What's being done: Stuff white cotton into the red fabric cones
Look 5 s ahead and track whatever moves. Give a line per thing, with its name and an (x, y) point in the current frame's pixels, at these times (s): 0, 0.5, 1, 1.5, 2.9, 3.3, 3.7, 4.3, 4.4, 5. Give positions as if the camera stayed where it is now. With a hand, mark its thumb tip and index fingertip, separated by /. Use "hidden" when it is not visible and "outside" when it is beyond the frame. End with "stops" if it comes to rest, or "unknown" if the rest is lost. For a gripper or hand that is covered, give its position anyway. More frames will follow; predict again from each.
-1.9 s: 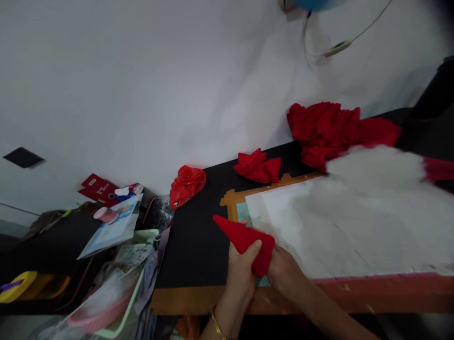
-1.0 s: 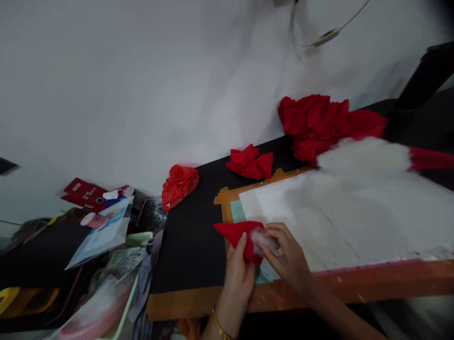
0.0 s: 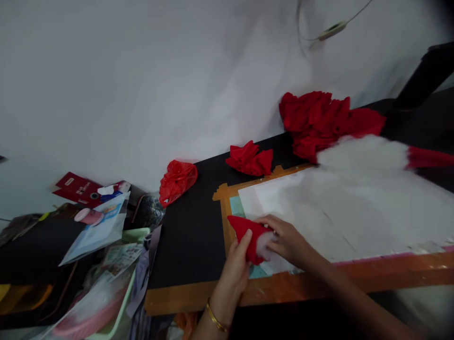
red fabric cone: (251, 236) (252, 227) (252, 231) (253, 230) (242, 230) (246, 227) (249, 230) (238, 227) (239, 227) (226, 224)
tuft of white cotton: (265, 245) (257, 242) (257, 245) (255, 247) (258, 240) (259, 238) (259, 236) (259, 233) (260, 237) (242, 229)
left hand: (251, 229)/(256, 230) (254, 242)/(246, 224) (241, 243)/(246, 233) (240, 239)/(245, 233) (239, 217)/(240, 214) (253, 229)/(242, 212) (263, 232)/(249, 215) (250, 224)/(242, 218) (253, 227)/(246, 220) (223, 216)/(226, 211)
right hand: (270, 241)/(256, 226) (260, 244)/(251, 233) (269, 235)/(267, 239) (266, 240)/(264, 243) (271, 242)/(264, 223) (264, 255)/(253, 244) (264, 244)/(256, 233) (262, 243)/(259, 230) (262, 243)/(256, 236) (305, 216)/(305, 202)

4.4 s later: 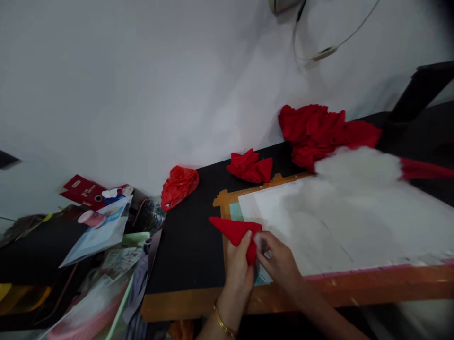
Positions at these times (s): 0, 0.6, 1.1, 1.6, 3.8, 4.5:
red fabric cone: (238, 233) (225, 230) (235, 234) (235, 232) (450, 98) (450, 98)
red fabric cone: hidden hidden hidden hidden (259, 171) (251, 248)
tuft of white cotton: (258, 243) (241, 235) (245, 236) (249, 237) hidden hidden
left hand: (251, 233)/(245, 226) (222, 221)/(226, 217) (245, 234)/(234, 223) (237, 226)/(236, 221) (255, 263)/(257, 252) (247, 258)/(251, 245)
right hand: (260, 249)/(255, 242) (302, 223)/(302, 210) (267, 245)/(258, 239) (276, 245)/(266, 238) (263, 170)/(261, 171) (286, 227)/(272, 216)

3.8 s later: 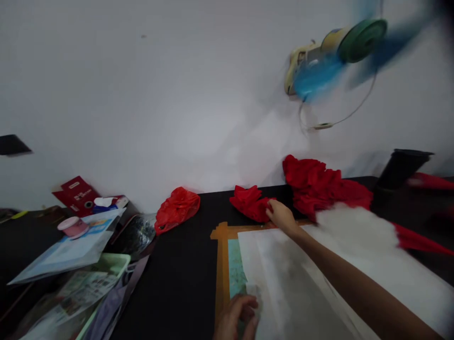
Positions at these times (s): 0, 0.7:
red fabric cone: (264, 209) (250, 297)
left hand: (254, 319)/(257, 304) (245, 310)/(251, 294)
right hand: (269, 209)/(266, 209) (289, 278)/(274, 262)

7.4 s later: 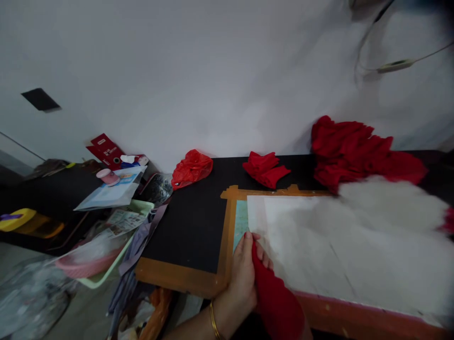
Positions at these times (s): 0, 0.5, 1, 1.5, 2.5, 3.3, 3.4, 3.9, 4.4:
red fabric cone: (275, 294) (264, 265) (256, 237) (245, 230) (240, 225) (239, 224) (239, 224) (238, 224) (242, 228)
tuft of white cotton: hidden (318, 219) (313, 218) (297, 242) (295, 242) (294, 238) (295, 239) (293, 241) (289, 247)
left hand: (249, 230)/(260, 241) (251, 222)/(249, 226) (269, 227)/(263, 211) (283, 244)/(291, 235) (271, 238)/(275, 235) (269, 237)/(280, 236) (272, 242)/(280, 225) (266, 240)/(278, 241) (268, 245)/(282, 249)

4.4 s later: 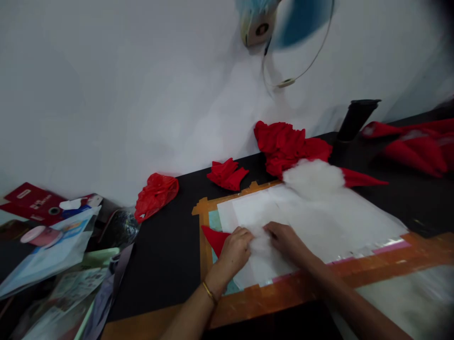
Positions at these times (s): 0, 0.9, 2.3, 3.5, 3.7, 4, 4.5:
red fabric cone: (216, 241) (216, 240) (221, 245) (225, 243) (225, 241) (223, 234) (227, 243)
tuft of white cotton: (260, 242) (259, 240) (262, 233) (269, 238) (273, 237) (240, 253) hidden
left hand: (243, 247)/(255, 246) (250, 246)/(252, 248) (241, 242)/(239, 228) (229, 265)/(233, 257) (224, 250)/(228, 251) (231, 246)/(235, 244) (213, 241)/(206, 228)
right hand: (274, 236)/(264, 235) (272, 233)/(263, 229) (281, 247)/(273, 230) (276, 238)/(266, 237) (266, 235)/(264, 242) (240, 254)/(237, 256) (230, 250)/(225, 249)

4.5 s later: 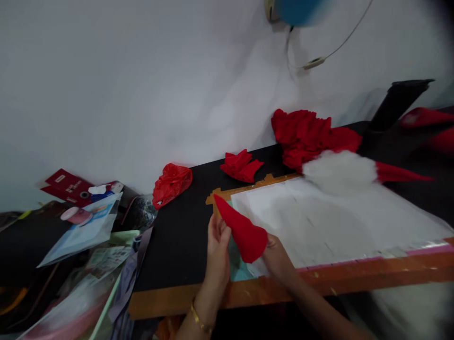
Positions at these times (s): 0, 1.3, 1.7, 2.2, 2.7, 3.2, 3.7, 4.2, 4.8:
red fabric cone: (243, 232) (237, 235) (248, 246) (244, 249) (224, 232) (233, 235) (232, 235) (226, 233) (227, 231)
tuft of white cotton: hidden (258, 255) (251, 250) (242, 245) (234, 240) (244, 246) (237, 240) (231, 235) hidden
left hand: (230, 230)/(222, 217) (239, 229)/(234, 221) (258, 248)/(250, 229) (250, 239)/(241, 230) (214, 218)/(222, 219) (228, 225)/(231, 225) (227, 225)/(233, 225) (216, 221)/(224, 219) (225, 234)/(227, 224)
right hand: (247, 240)/(241, 239) (251, 255)/(243, 236) (257, 258)/(244, 244) unknown

